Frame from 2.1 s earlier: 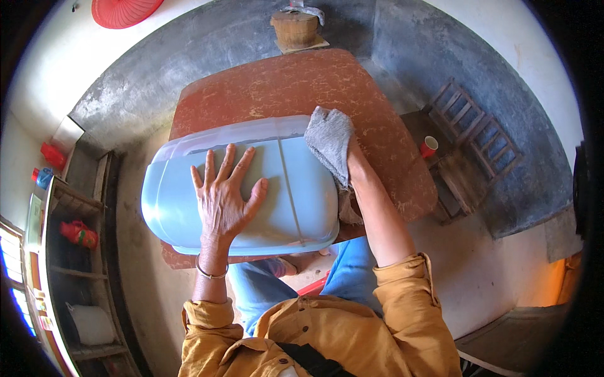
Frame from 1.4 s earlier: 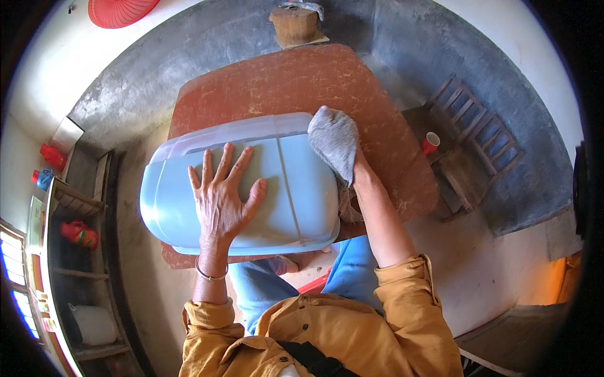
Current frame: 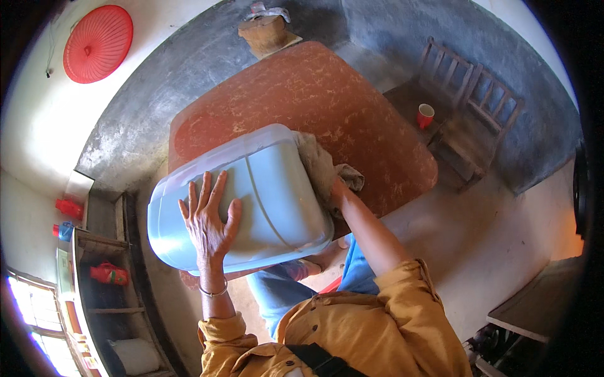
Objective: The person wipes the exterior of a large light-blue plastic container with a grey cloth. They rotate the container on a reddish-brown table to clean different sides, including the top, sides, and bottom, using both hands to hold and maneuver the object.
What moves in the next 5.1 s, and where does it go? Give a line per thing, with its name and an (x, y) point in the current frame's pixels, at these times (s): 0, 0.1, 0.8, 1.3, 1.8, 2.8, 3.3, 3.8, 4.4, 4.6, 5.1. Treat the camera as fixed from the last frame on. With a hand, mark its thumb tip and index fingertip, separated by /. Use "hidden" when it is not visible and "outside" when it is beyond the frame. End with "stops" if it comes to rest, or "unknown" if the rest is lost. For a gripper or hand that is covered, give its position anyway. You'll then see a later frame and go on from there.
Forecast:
light-blue plastic container with clear lid: (242, 200) (243, 199) (249, 196) (247, 196) (245, 198) (244, 198) (237, 199) (230, 203) (217, 218) stops
grey cloth: (321, 170) (327, 183) (328, 185) (321, 165) (318, 191) (333, 225) (328, 203) (323, 173) (283, 184) (286, 181) (216, 199)
left hand: (239, 201)/(223, 175) (240, 200)/(224, 174) (240, 199)/(224, 174) (239, 199)/(224, 172) (238, 200)/(222, 173) (235, 201)/(221, 175) (239, 200)/(223, 174) (242, 198)/(224, 172) (218, 207)/(193, 178) (163, 226)/(146, 221) (167, 228)/(153, 221)
right hand: (295, 156)/(293, 141) (304, 177)/(305, 157) (303, 175)/(300, 168) (297, 132)/(290, 137) (304, 202)/(304, 178) (309, 232)/(309, 206) (301, 192)/(303, 168) (304, 145)/(296, 138) (265, 191)/(255, 157) (279, 199)/(259, 160) (192, 215)/(176, 201)

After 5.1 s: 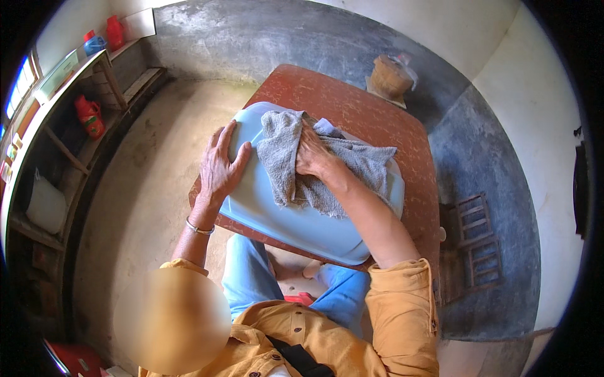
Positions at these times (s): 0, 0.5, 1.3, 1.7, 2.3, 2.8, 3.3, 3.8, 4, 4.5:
light-blue plastic container with clear lid: (304, 184) (305, 182) (311, 181) (318, 183) (307, 184) (318, 186) (316, 182) (323, 181) stops
grey cloth: (307, 165) (377, 194) (391, 189) (293, 145) (387, 204) (301, 189) (376, 207) (381, 221) (373, 195) (357, 245)
right hand: (272, 155)/(268, 130) (364, 193)/(376, 158) (378, 183)/(384, 159) (292, 143)/(291, 118) (374, 216)/(387, 179) (270, 213)/(268, 189) (365, 198)/(389, 174) (359, 221)/(386, 195) (368, 191)/(386, 168) (322, 250)/(340, 231)

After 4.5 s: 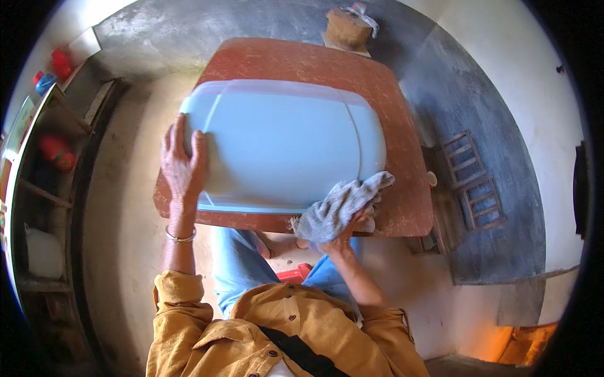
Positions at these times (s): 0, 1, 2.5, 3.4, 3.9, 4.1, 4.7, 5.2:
light-blue plastic container with clear lid: (283, 148) (291, 145) (291, 143) stops
grey cloth: (340, 209) (271, 149) (260, 149) (250, 151) (277, 217) (269, 189) (275, 215) (253, 143)
left hand: (199, 132)/(182, 115) (229, 166)/(225, 136) (223, 162)/(223, 134) (240, 162)/(221, 132) (227, 163)/(223, 134) stops
right hand: (304, 221)/(318, 198) (239, 165)/(245, 126) (232, 146)/(233, 117) (224, 155)/(231, 116) (254, 235)/(251, 211) (249, 206)/(248, 176) (244, 231)/(245, 196) (230, 145)/(232, 110)

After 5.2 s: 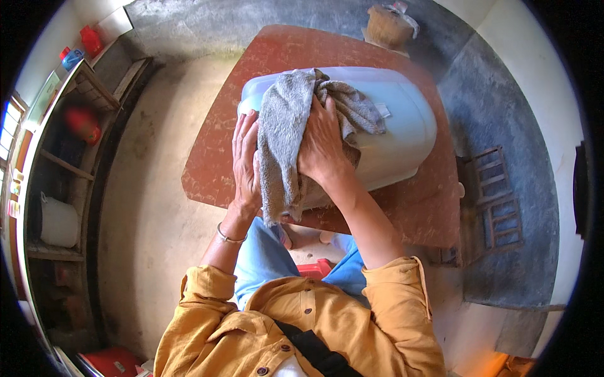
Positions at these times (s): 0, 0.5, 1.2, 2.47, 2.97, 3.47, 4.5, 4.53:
light-blue plastic container with clear lid: (335, 134) (334, 134) (336, 126) (329, 131) (324, 141) (333, 159) (336, 171) (335, 173)
grey cloth: (294, 134) (318, 189) (320, 190) (387, 222) (376, 254) (332, 261) (387, 232) (392, 231)
right hand: (270, 133)/(275, 97) (291, 201)/(313, 165) (299, 192)/(328, 161) (394, 209)/(385, 198) (392, 242)/(383, 230) (312, 242)/(322, 228) (378, 207)/(386, 201) (376, 208)/(385, 202)

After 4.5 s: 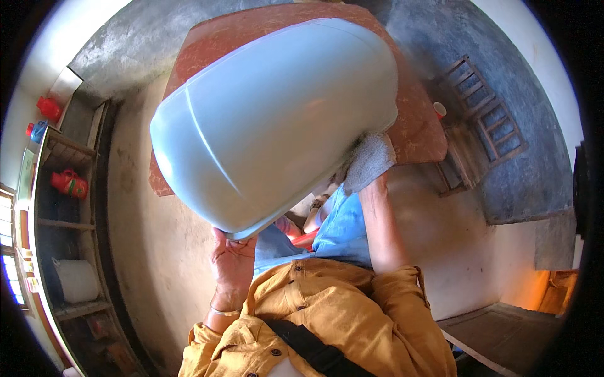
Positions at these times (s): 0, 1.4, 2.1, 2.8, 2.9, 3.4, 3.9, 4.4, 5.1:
light-blue plastic container with clear lid: (274, 121) (240, 130) (229, 143) (247, 135) (247, 132) (252, 129) (244, 137) (236, 129) (228, 129)
grey cloth: (366, 162) (347, 206) (328, 210) (329, 203) (304, 242) (324, 203) (332, 194) (326, 201) (314, 204)
left hand: (212, 229)/(226, 211) (209, 206)/(233, 182) (215, 212)/(242, 193) (213, 197)/(236, 183) (211, 194)/(234, 180) (189, 210)/(225, 189) (191, 232)/(210, 208) (170, 220)/(190, 197) (203, 221)/(219, 210)
right hand: (338, 144)/(348, 135) (310, 193)/(322, 177) (307, 193)/(310, 177) (304, 192)/(308, 176) (286, 213)/(300, 192) (293, 182)/(301, 176) (296, 189)/(308, 171) (290, 193)/(308, 179) (281, 205)/(286, 189)

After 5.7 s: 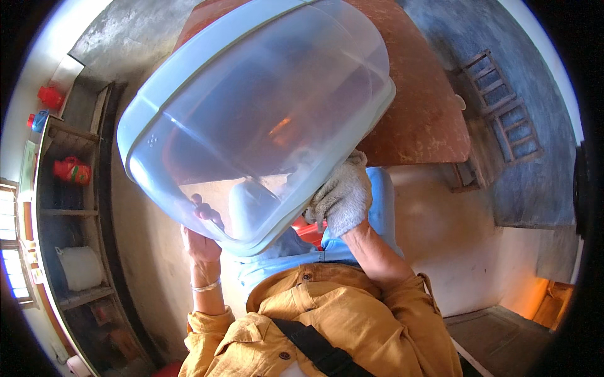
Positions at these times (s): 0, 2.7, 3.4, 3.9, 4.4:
light-blue plastic container with clear lid: (255, 123) (266, 115) (248, 117) (232, 119) (225, 122)
grey cloth: (342, 194) (329, 199) (324, 207) (330, 218) (347, 187)
left hand: (182, 207)/(192, 201) (241, 217)/(249, 199) (270, 193)/(267, 176) (265, 195)/(264, 174) (256, 202)/(259, 180)
right hand: (340, 169)/(320, 160) (302, 171)/(308, 154) (296, 192)/(305, 183) (310, 193)/(311, 185) (327, 162)/(323, 171)

